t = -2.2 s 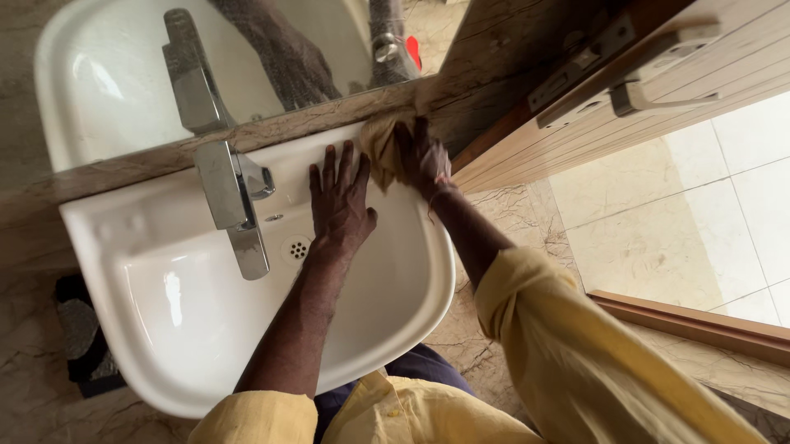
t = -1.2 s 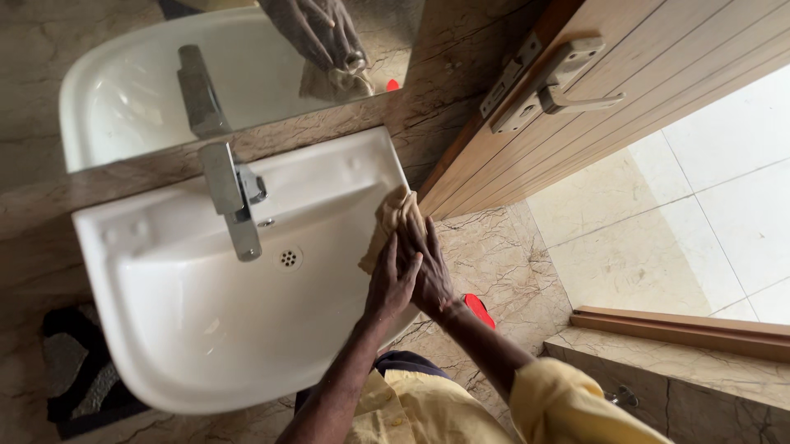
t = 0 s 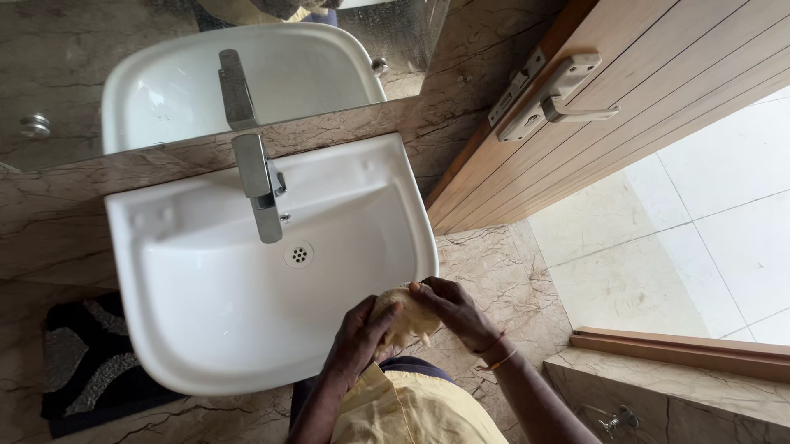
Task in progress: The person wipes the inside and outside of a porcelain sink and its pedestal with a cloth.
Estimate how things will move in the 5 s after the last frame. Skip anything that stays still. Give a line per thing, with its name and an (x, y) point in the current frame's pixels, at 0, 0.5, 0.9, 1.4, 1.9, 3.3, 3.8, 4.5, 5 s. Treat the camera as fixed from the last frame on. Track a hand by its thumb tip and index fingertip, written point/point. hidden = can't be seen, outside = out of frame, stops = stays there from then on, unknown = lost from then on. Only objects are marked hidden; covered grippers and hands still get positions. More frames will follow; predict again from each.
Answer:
beige cleaning cloth: (404, 317) (399, 310) (401, 299) (452, 301) (492, 312) (378, 302) (372, 291) (353, 308) (313, 331)
left hand: (399, 305)/(397, 316) (370, 292)/(375, 319) (391, 276)/(395, 272) (426, 296)/(428, 296) (475, 295)/(474, 290) (363, 390)/(361, 377) (406, 314)/(383, 275) (385, 343)/(371, 293) (354, 357)/(346, 308)
right hand: (417, 292)/(407, 298) (416, 290)/(409, 265) (422, 296)/(410, 292) (481, 263)/(472, 266) (505, 277)/(499, 277) (428, 307)/(425, 295) (412, 315)/(411, 303) (386, 325)/(384, 314) (332, 337)/(331, 323)

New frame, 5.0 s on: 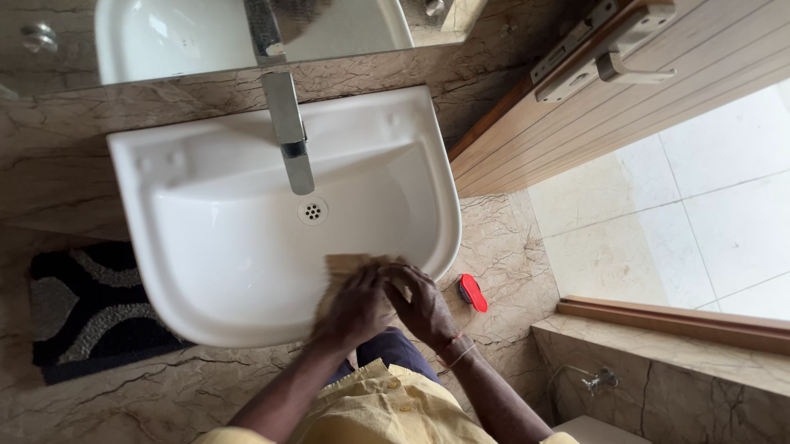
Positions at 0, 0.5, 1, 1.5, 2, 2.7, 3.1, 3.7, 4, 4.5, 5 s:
beige cleaning cloth: (352, 284) (323, 303) (374, 280) (298, 310) (355, 294) (371, 284) (248, 321) (293, 336) (250, 336) (219, 343) (226, 335)
left hand: (393, 310)/(387, 262) (339, 313)/(345, 289) (392, 307)/(398, 267) (329, 317)/(333, 297) (373, 318)/(372, 286) (404, 299)/(402, 259) (262, 330)/(277, 313) (317, 361)/(319, 332) (266, 346)/(278, 331) (247, 370)/(217, 364) (233, 347)/(205, 357)
right hand: (384, 285)/(382, 272) (388, 287)/(383, 275) (394, 274)/(388, 270) (385, 267)/(379, 270) (405, 247)/(395, 253) (401, 255)/(394, 256) (346, 299)/(341, 294) (334, 331)/(332, 323) (303, 345)/(303, 334) (249, 372)/(237, 328) (254, 360)/(228, 330)

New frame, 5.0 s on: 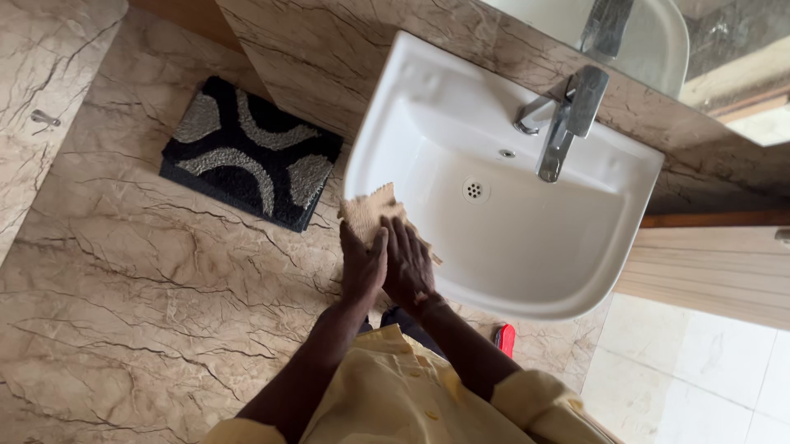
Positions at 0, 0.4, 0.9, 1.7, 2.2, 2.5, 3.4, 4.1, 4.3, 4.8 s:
beige cleaning cloth: (378, 218) (423, 264) (397, 237) (384, 202) (376, 217) (369, 119) (365, 101) (354, 110) (358, 106) (348, 126)
left hand: (384, 232)/(341, 221) (431, 276)/(414, 268) (397, 250)/(373, 232) (384, 214)/(365, 194) (379, 225)/(372, 209) (368, 118)/(365, 113) (362, 93)/(370, 100) (361, 102)/(354, 91) (359, 102)/(338, 87) (354, 124)/(326, 99)
right hand: (380, 253)/(386, 216) (431, 300)/(434, 262) (389, 279)/(400, 237) (360, 255)/(393, 202) (370, 261)/(384, 208) (333, 160)/(378, 125) (322, 147)/(378, 114) (321, 152)/(362, 118) (302, 137)/(355, 109) (291, 159)/(352, 137)

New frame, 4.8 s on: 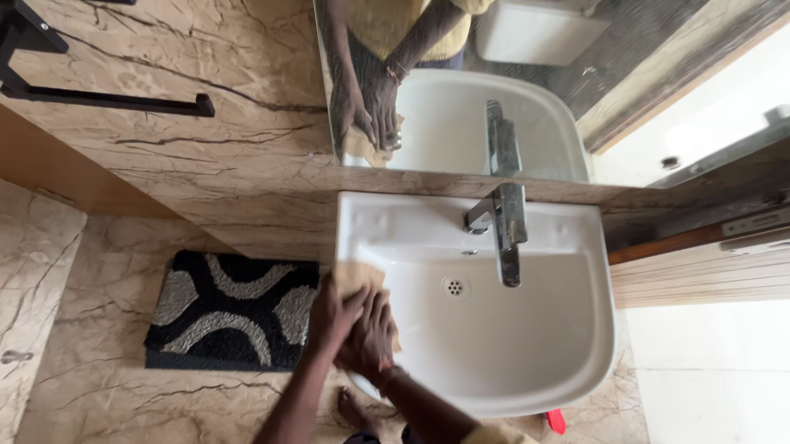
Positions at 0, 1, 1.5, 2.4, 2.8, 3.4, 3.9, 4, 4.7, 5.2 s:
beige cleaning cloth: (362, 287) (362, 266) (373, 357) (374, 352) (368, 265) (375, 280) (376, 346) (382, 344) (430, 370) (421, 345)
left hand: (367, 287)/(334, 271) (365, 266)/(344, 256) (374, 371)/(347, 355) (377, 370)/(362, 348) (379, 258)/(336, 235) (378, 280)/(346, 264) (387, 356)/(351, 335) (397, 357)/(386, 340) (374, 358)/(327, 338) (387, 290)/(340, 271)
right hand: (325, 339)/(367, 293) (335, 311)/(370, 270) (384, 417)/(390, 359) (380, 412)/(387, 350) (335, 323)/(377, 273) (350, 344)/(374, 294) (391, 413)/(395, 346) (386, 416)/(400, 342) (421, 392)/(426, 348) (396, 366)/(414, 332)

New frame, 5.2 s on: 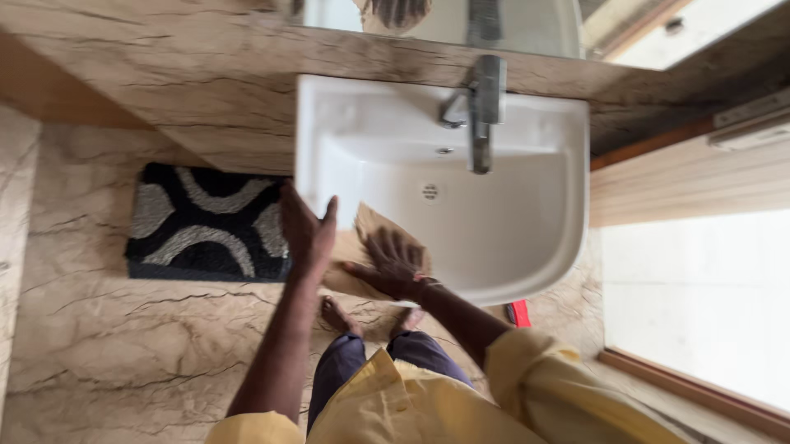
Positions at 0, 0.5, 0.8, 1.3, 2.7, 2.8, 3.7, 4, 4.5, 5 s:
beige cleaning cloth: (377, 253) (419, 209) (403, 217) (368, 177) (415, 169) (363, 170) (351, 174) (441, 203) (318, 164) (421, 198)
left hand: (337, 197)/(284, 179) (315, 176)/(267, 162) (309, 172)/(264, 158) (317, 172)/(272, 162) (320, 158)/(270, 153) (320, 157)/(270, 155) (320, 158)/(273, 157) (312, 161)/(270, 158) (317, 161)/(271, 149) (319, 162)/(271, 145)
right hand: (351, 273)/(370, 242) (396, 212)/(420, 184) (407, 229)/(419, 185) (349, 184)/(380, 161) (389, 172)/(435, 149) (349, 183)/(364, 157) (332, 204)/(344, 173) (438, 213)/(440, 189) (305, 182)/(324, 154) (409, 215)/(422, 180)

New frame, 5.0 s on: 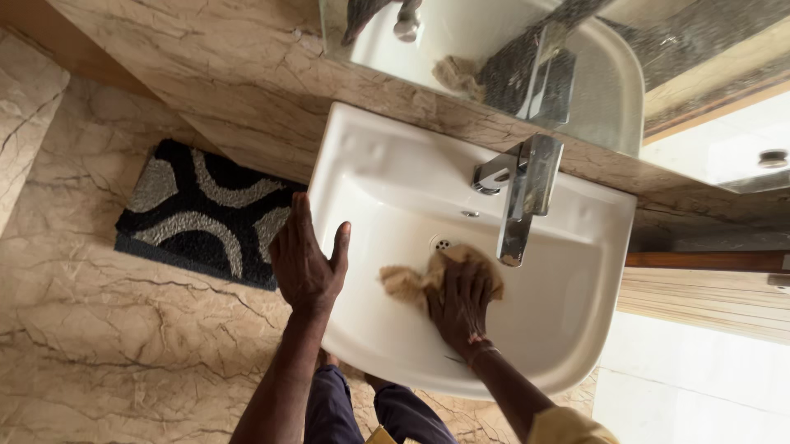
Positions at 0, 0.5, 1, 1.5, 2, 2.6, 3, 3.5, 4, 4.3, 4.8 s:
beige cleaning cloth: (444, 275) (357, 220) (422, 235) (355, 213) (417, 229) (453, 246) (390, 248) (371, 264) (482, 313) (403, 303) (501, 313)
right hand: (426, 289)/(450, 255) (349, 234)/(360, 207) (426, 246)/(432, 231) (358, 241)/(369, 214) (403, 237)/(418, 214) (438, 251)/(471, 231) (392, 255)/(387, 233) (364, 260)/(386, 233) (466, 327)/(479, 297) (386, 317)/(394, 311) (479, 324)/(488, 303)

